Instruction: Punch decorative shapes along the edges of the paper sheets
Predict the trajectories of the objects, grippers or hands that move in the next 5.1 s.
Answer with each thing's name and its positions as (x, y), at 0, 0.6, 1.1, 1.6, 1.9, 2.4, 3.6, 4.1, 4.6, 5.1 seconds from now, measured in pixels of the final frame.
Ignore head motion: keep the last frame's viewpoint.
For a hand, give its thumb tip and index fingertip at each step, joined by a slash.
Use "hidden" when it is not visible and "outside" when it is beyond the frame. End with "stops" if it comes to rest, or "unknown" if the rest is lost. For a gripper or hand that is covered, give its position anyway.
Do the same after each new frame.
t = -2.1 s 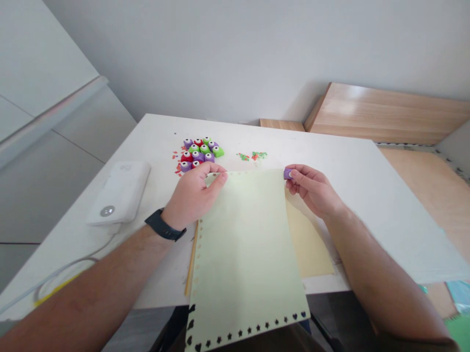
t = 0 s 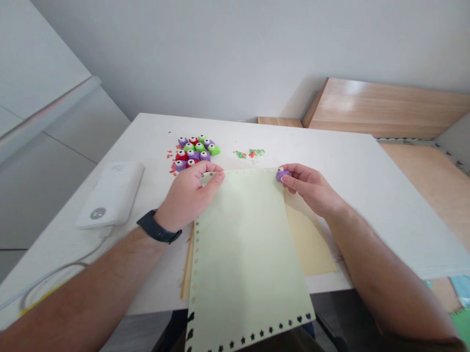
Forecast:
right hand: (283, 177)/(278, 171) (279, 181)/(278, 174) stops

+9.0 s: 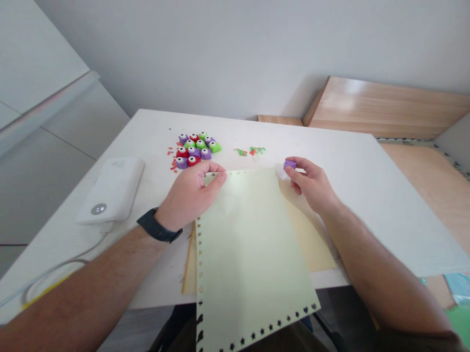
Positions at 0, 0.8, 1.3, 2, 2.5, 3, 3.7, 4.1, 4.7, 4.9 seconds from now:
pale green paper sheet: (247, 248) (248, 249) (248, 256) (248, 264) (249, 267) (249, 268) (256, 240) (269, 238) (262, 247) (261, 248)
purple craft punch: (289, 165) (292, 169) (286, 169) (283, 165) (271, 155) (265, 158) stops
left hand: (227, 177)/(224, 176) (225, 176)/(224, 176) (226, 179)/(225, 181) (227, 181)/(228, 183) (227, 181)/(227, 183) (228, 181)/(228, 183) (220, 168)/(220, 169) (228, 175)/(227, 173) (230, 186)/(224, 199) (230, 186)/(223, 199)
right hand: (286, 167)/(286, 162) (290, 174)/(292, 163) (284, 173)/(284, 163) (283, 170)/(283, 161) (270, 160)/(271, 153) (263, 164)/(265, 158) (273, 154)/(274, 164) (268, 165)/(274, 171) (230, 162)/(230, 159) (223, 152)/(219, 143)

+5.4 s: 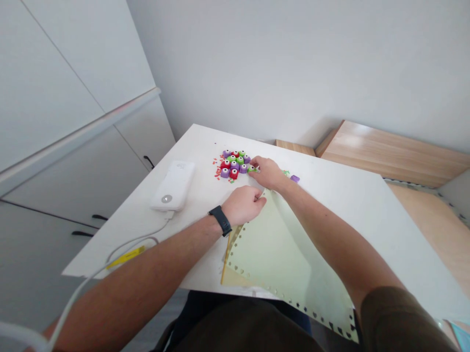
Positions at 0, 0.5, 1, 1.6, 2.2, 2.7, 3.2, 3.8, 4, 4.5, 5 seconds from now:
purple craft punch: (295, 179) (295, 179) (303, 177) (348, 194) (353, 194) stops
green craft punch: (253, 168) hidden hidden hidden (308, 192) (301, 193) (302, 193) (297, 193) (295, 194) (292, 197) (292, 198)
left hand: (265, 199)/(256, 208) (265, 201)/(258, 210) (267, 200)/(259, 210) (268, 202)/(260, 211) (271, 199)/(261, 209) (272, 200)/(261, 209) (274, 202)/(261, 210) (278, 204)/(264, 213) stops
right hand: (251, 173)/(250, 167) (295, 164)/(291, 164) (297, 179)/(300, 177) (352, 189)/(350, 193) (305, 188)/(293, 185) (301, 188)/(294, 187) (305, 189)/(296, 188) (296, 198)/(291, 184) (293, 199)/(288, 186) (289, 204)/(285, 191) (288, 204)/(285, 194)

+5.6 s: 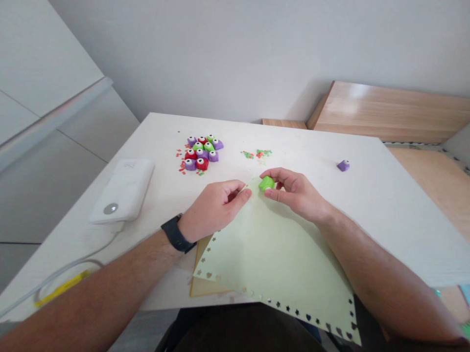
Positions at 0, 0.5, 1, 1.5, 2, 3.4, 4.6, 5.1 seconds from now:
green craft punch: (266, 184) (265, 184) (266, 184) (265, 185) (265, 185) (265, 184) (276, 167) (317, 159)
right hand: (264, 192)/(261, 179) (263, 192)/(260, 179) (262, 192)/(259, 179) (262, 193)/(261, 181) (261, 194)/(259, 183) (263, 193)/(260, 179) (274, 172)/(274, 161) (313, 163)/(315, 155)

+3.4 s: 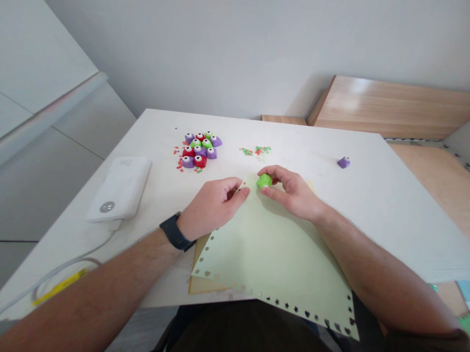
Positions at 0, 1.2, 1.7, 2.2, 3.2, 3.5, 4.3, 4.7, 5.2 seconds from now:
green craft punch: (264, 181) (275, 164) (317, 155) (352, 156) (342, 165) (338, 168) stops
purple craft punch: (211, 153) (211, 153) (211, 153) (211, 153) (211, 153) (211, 153) (239, 140) (269, 164) (270, 174)
right hand: (262, 190)/(259, 176) (273, 169)/(274, 158) (313, 159)/(316, 152) (353, 155)/(358, 154) (307, 154)/(311, 157) (240, 161)/(241, 153) (236, 141)/(243, 138) (267, 171)/(268, 158) (269, 183)/(269, 166)

